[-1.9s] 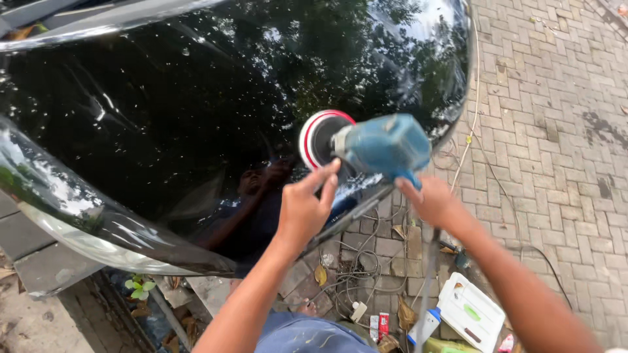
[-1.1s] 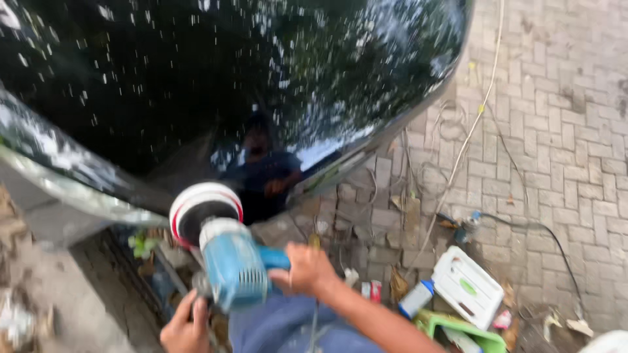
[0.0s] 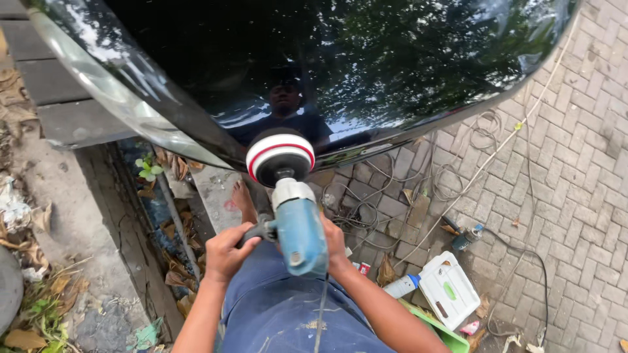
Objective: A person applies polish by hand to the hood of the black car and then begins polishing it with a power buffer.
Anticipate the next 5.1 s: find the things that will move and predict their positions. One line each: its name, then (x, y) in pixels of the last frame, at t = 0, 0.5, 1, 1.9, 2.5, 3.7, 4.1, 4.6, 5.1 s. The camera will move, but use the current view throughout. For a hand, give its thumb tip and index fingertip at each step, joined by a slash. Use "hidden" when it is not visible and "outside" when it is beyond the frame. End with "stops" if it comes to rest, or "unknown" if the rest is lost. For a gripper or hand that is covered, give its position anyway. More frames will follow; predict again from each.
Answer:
blue power buffer with red and white pad: (292, 208) (179, 171) (228, 192) outside (166, 157) (7, 46) (188, 171) (65, 80) outside
left hand: (263, 244)/(255, 232) (178, 220)/(174, 219) (221, 238)/(223, 245) outside/(0, 95) (172, 209)/(196, 233) (29, 118)/(77, 148) (194, 221)/(219, 242) (91, 156)/(130, 171) outside
right hand: (307, 235)/(311, 221) (216, 216)/(225, 190) (265, 234)/(263, 195) outside (202, 182)/(206, 150) (61, 69)/(83, 57) (229, 195)/(227, 160) (99, 78)/(117, 59) outside

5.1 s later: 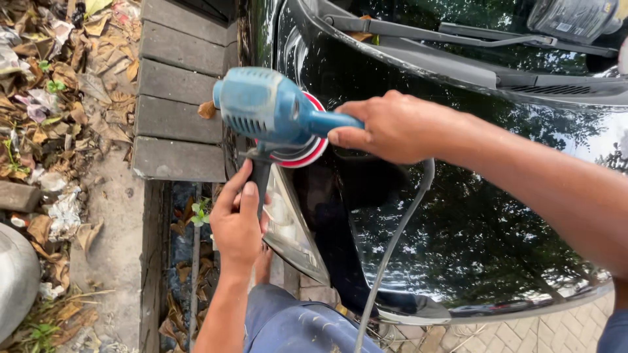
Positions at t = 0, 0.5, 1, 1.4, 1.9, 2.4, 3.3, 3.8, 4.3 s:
blue power buffer with red and white pad: (273, 115) outside (293, 41) (302, 199) (360, 303) (349, 189) (352, 123) (386, 313) outside
left hand: (249, 194)/(249, 171) (242, 45)/(247, 26) (247, 107)/(250, 88) (276, 264)/(272, 243) outside/(329, 337) (309, 252)/(306, 227) (296, 176)/(297, 155) outside/(342, 348) outside
right hand: (330, 141)/(335, 130) (333, 2)/(379, 38) (338, 68)/(369, 82) (365, 235)/(364, 207) outside/(420, 320) (406, 232)/(398, 216) (403, 177)/(396, 169) outside/(414, 333) outside

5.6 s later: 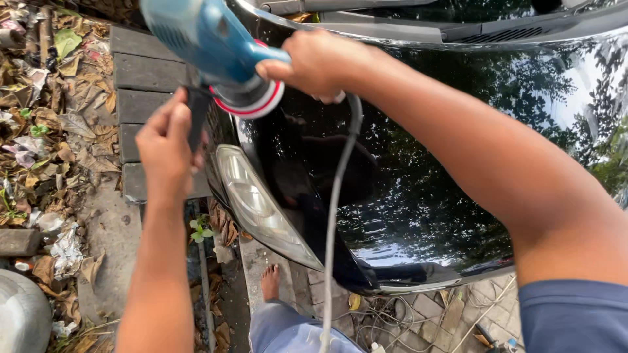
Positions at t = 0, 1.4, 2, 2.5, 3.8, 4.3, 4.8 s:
blue power buffer with red and white pad: (220, 51) (310, 292) (354, 339) (448, 320) (509, 298) outside (554, 271)
left hand: (186, 114)/(186, 96) (284, 335)/(290, 332) outside/(324, 348) outside/(433, 344) (518, 337)/(505, 321) outside/(622, 278) (548, 313)/(532, 305)
right hand: (278, 84)/(284, 83) outside/(372, 310) outside outside outside/(504, 351) (617, 296)/(613, 316) (585, 314)/(579, 307)

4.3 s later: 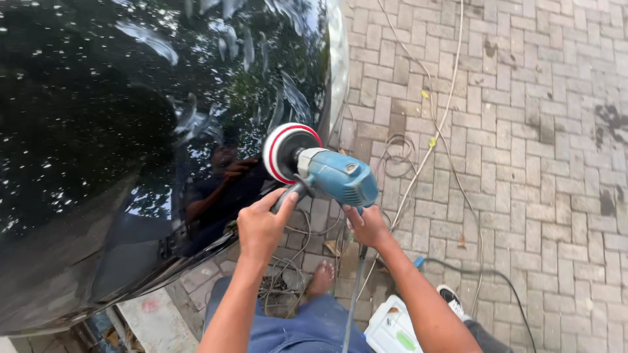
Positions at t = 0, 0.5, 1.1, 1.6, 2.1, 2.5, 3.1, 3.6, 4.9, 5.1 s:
blue power buffer with red and white pad: (324, 170) (211, 223) (260, 162) (277, 148) (114, 212) (258, 103) (209, 112) (26, 165) (111, 75) (19, 115)
left hand: (296, 203)/(287, 198) (182, 283)/(180, 277) (221, 199)/(226, 207) (239, 182)/(236, 188) (62, 271)/(80, 281) (207, 117)/(200, 138) (152, 137)/(132, 139) outside (43, 108)/(45, 123) outside
right hand: (345, 206)/(350, 229) (266, 254)/(275, 245) (314, 215)/(311, 208) (327, 198)/(326, 200) (218, 250)/(193, 234) (312, 186)/(303, 174) (274, 189)/(264, 178) (136, 215)/(118, 216) (199, 151)/(183, 140) (128, 175)/(109, 172)

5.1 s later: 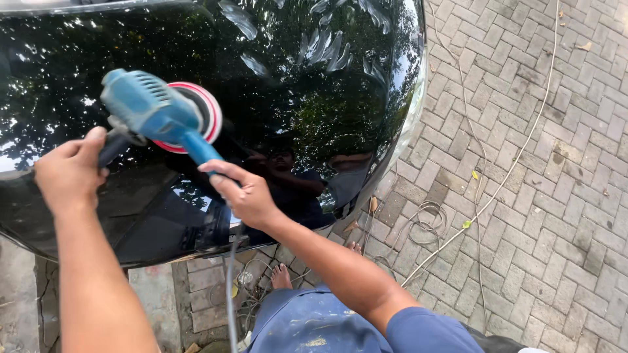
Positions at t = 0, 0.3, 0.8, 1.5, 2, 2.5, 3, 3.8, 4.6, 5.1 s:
blue power buffer with red and white pad: (161, 112) (182, 81) (357, 54) (250, 54) (147, 53) (355, 16) (302, 25) (151, 8) outside outside
left hand: (103, 136)/(106, 151) (122, 96)/(123, 114) (308, 36)/(291, 48) (188, 55)/(183, 75) (79, 66)/(82, 96) (303, 5)/(288, 29) (244, 14)/(234, 35) (85, 20)/(87, 48) outside (46, 9)/(42, 27)
right hand: (216, 184)/(205, 177) (231, 155)/(220, 145) (369, 131)/(368, 117) (279, 136)/(272, 121) (200, 127)/(187, 114) (371, 95)/(369, 80) (319, 105)/(317, 89) (201, 81)/(188, 65) (326, 46)/(324, 31) (152, 40)/(136, 29)

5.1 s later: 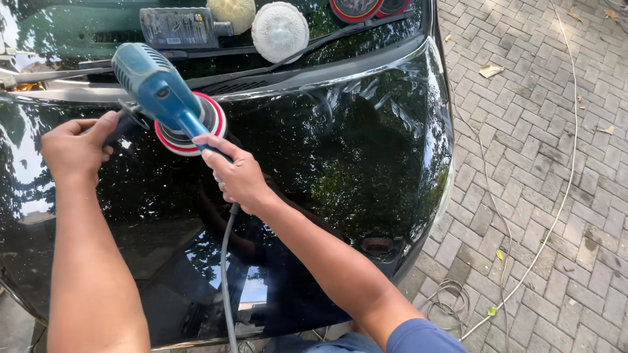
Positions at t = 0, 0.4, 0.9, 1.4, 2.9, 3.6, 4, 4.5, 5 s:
blue power buffer with red and white pad: (167, 98) (268, 71) (318, 66) (123, 93) (431, 50) (475, 41) (375, 66) (351, 85) (452, 87)
left hand: (120, 116)/(112, 128) (223, 80)/(208, 89) (273, 73)/(256, 81) (76, 117)/(77, 144) (383, 45)/(364, 54) (434, 30)/(404, 46) (324, 72)/(303, 87) (298, 94)/(282, 112) (402, 83)/(378, 93)
right hand: (209, 159)/(196, 148) (306, 128)/(296, 113) (349, 126)/(343, 110) (170, 143)/(154, 134) (453, 109)/(449, 97) (499, 89)/(495, 78) (401, 134)/(394, 122) (387, 153)/(378, 140) (468, 149)/(463, 135)

